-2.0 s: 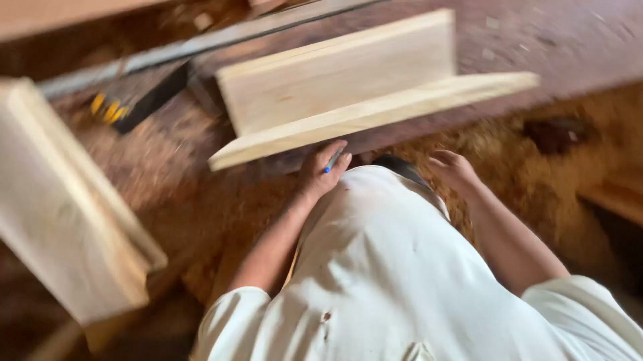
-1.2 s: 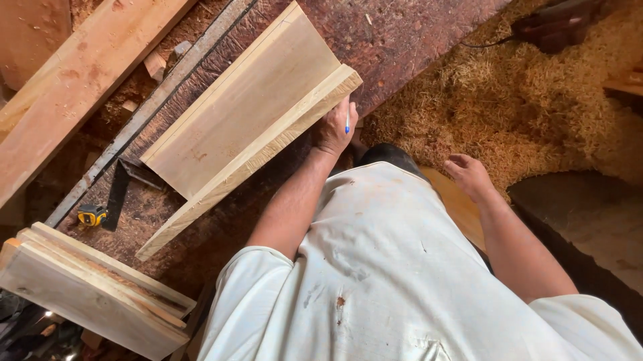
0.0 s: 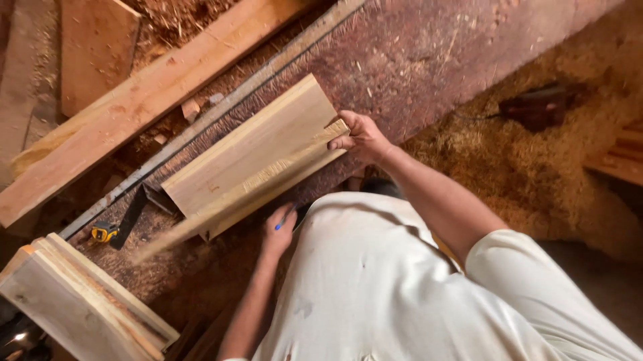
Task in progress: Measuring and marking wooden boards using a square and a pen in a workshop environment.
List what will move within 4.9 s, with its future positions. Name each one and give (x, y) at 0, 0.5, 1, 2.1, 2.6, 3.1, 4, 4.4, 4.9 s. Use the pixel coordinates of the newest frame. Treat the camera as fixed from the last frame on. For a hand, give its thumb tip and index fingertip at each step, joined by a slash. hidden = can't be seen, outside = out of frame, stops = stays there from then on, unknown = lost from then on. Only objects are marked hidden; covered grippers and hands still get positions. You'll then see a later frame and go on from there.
blue ballpoint pen: (283, 218) (204, 241) (145, 212) (222, 254) (215, 255) (214, 255) (142, 221) (156, 223) (134, 214)
thick pale wooden board: (246, 191) (407, 73) (417, 146) stops
metal try square: (136, 208) (136, 208) (133, 214) (203, 212) (192, 213) (193, 211) (184, 212) stops
left hand: (293, 212)/(292, 205) (210, 231)/(210, 233) (160, 198)/(148, 205) (229, 248)/(220, 246) (219, 249)/(212, 244) (219, 249)/(214, 243) (136, 217)/(142, 206) (159, 219)/(153, 210) (133, 210)/(131, 200)
right hand: (321, 149)/(326, 132) (503, 125)/(489, 126) (378, 187)/(389, 184) (227, 261)/(199, 240) (225, 248)/(189, 241) (225, 247)/(190, 240) (221, 253)/(188, 239) (228, 248)/(198, 236) (225, 248)/(194, 236)

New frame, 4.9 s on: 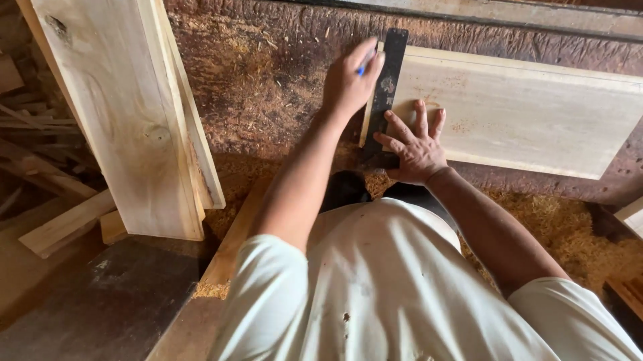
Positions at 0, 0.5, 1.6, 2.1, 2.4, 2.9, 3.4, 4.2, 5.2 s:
blue ballpoint pen: (368, 60) (342, 177) (281, 199) outside hidden hidden hidden (290, 68) (306, 116)
pale wooden board with a corner knot: (504, 112) (504, 112) (504, 112) (504, 112) (504, 112) (504, 112) (504, 112) (504, 112) (538, 141)
metal try square: (384, 98) (383, 97) (435, 88) outside outside outside (467, 6) (462, 70) (346, 53)
yellow tape measure: hidden hidden hidden hidden hidden hidden outside (291, 78) (290, 79)
left hand: (382, 58)/(379, 38) (348, 176)/(350, 168) (300, 194)/(296, 187) outside outside outside outside (310, 97)/(310, 60) (330, 116)/(326, 102)
right hand: (391, 172)/(374, 133) (390, 171)/(372, 134) (408, 148)/(428, 131) (427, 47)/(474, 20) (415, 7)/outside unknown

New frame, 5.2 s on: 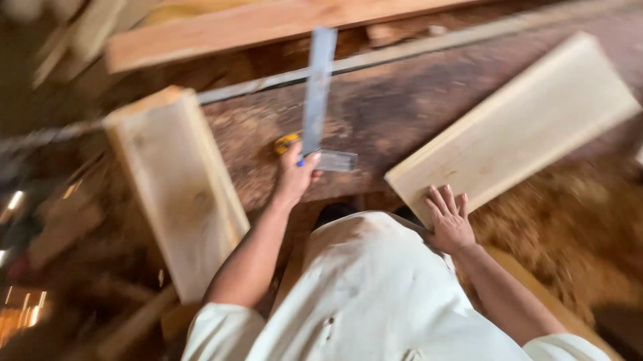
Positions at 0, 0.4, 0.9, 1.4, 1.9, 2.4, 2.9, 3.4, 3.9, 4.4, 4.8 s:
blue ballpoint pen: (300, 160) (364, 145) (387, 162) (419, 130) (373, 105) (384, 102) (384, 101) (415, 26) (428, 48) (448, 13) (394, 100)
pale wooden board with a corner knot: (512, 130) (534, 141) (512, 138) (509, 118) stops
metal try square: (315, 108) (372, 105) (368, 111) (438, 101) (446, 65) (445, 71) (442, 71) (450, 61) (448, 60) (455, 57) (443, 63)
left hand: (318, 154)/(313, 147) (383, 143)/(380, 146) (404, 152)/(395, 142) (453, 126)/(444, 120) (397, 107)/(387, 103) (401, 106)/(399, 103) (399, 106)/(400, 101) (431, 12)/(423, 25) (438, 43)/(443, 41) (458, 8)/(455, 4) (402, 96)/(401, 96)
right hand: (421, 236)/(423, 198) (606, 212)/(641, 215) (516, 104)/(535, 85) (456, 114)/(475, 106) (471, 41)/(493, 33) (467, 37)/(487, 33) (467, 36)/(487, 32) (427, 82)/(454, 39) (425, 83)/(454, 44) stops

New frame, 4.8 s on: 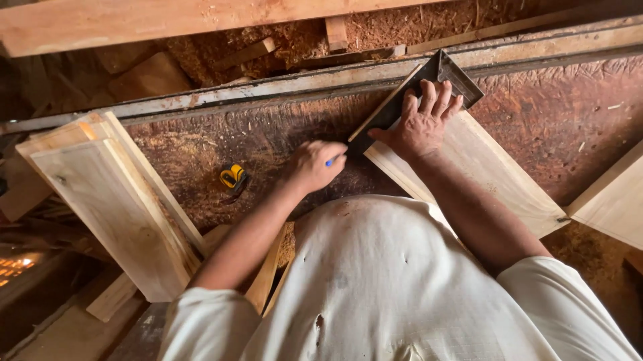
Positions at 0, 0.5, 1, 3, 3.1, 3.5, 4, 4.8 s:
blue ballpoint pen: (336, 158) (296, 218) (289, 228) hidden hidden (361, 173) (535, 16) outside
pale wooden board with a corner knot: (470, 165) (470, 165) (452, 164) (54, 159) (54, 159) hidden hidden hidden
metal try square: (402, 98) (333, 124) (264, 164) (264, 164) (264, 164) (264, 164) (264, 164) hidden
left hand: (343, 157)/(345, 151) (306, 211)/(307, 202) (301, 226)/(300, 217) unknown
right hand: (372, 134)/(410, 92) (340, 136)/(350, 104) (472, 179)/(491, 180) (414, 218)/(431, 203) (445, 203)/(469, 186) (630, 166)/outside outside outside

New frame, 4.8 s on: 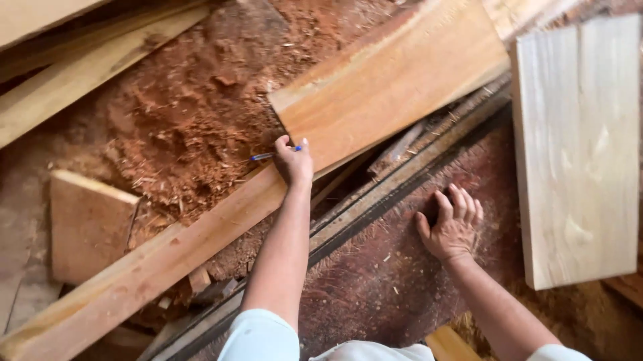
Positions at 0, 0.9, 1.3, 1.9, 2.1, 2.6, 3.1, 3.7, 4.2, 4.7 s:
blue ballpoint pen: (276, 153) (265, 129) (269, 124) (283, 142) (282, 143) (290, 144) (308, 48) (162, 176) outside (257, 351)
thick pale wooden board: (580, 150) (580, 150) (580, 150) (580, 150) (580, 150) (580, 150) (580, 150) (580, 150) (580, 150) (563, 197)
orange wooden board: (392, 85) (389, 72) (387, 67) (392, 68) (388, 73) (401, 73) (414, 73) (292, 121) (336, 337) (368, 313)
left hand: (308, 138)/(290, 137) (314, 136)/(273, 122) (310, 140)/(274, 115) (312, 145)/(282, 126) (310, 148)/(284, 129) (314, 136)/(302, 138) (338, 68)/(321, 52) (209, 176)/(193, 176) outside (286, 353)/(276, 343)
right hand: (419, 212)/(438, 189) (417, 215)/(438, 191) (417, 214)/(439, 191) (418, 214)/(440, 191) (419, 212)/(439, 189) (417, 212)/(437, 189) (419, 213)/(440, 191) (420, 221)/(441, 195) (505, 282)/(527, 286) (544, 290)/(544, 303)

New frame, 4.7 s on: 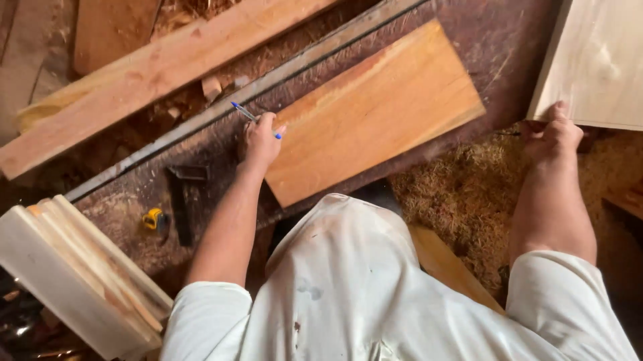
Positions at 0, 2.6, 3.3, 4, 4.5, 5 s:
blue ballpoint pen: (256, 119) (189, 237) (204, 216) (202, 221) hidden hidden
thick pale wooden board: (598, 55) (383, 99) (329, 167) (302, 183) (297, 191) (295, 190)
orange wooden board: (370, 112) (315, 134) stops
left hand: (282, 132)/(275, 122) (207, 232)/(195, 218) (235, 224)/(231, 206) (233, 225)/(234, 219) (245, 227)/(229, 211) (253, 223)/(238, 213)
right hand: (552, 104)/(548, 116) (369, 193)/(398, 184) (300, 217)/(306, 198) (302, 215)/(314, 210) (452, 160)/(446, 152) (434, 146)/(424, 153)

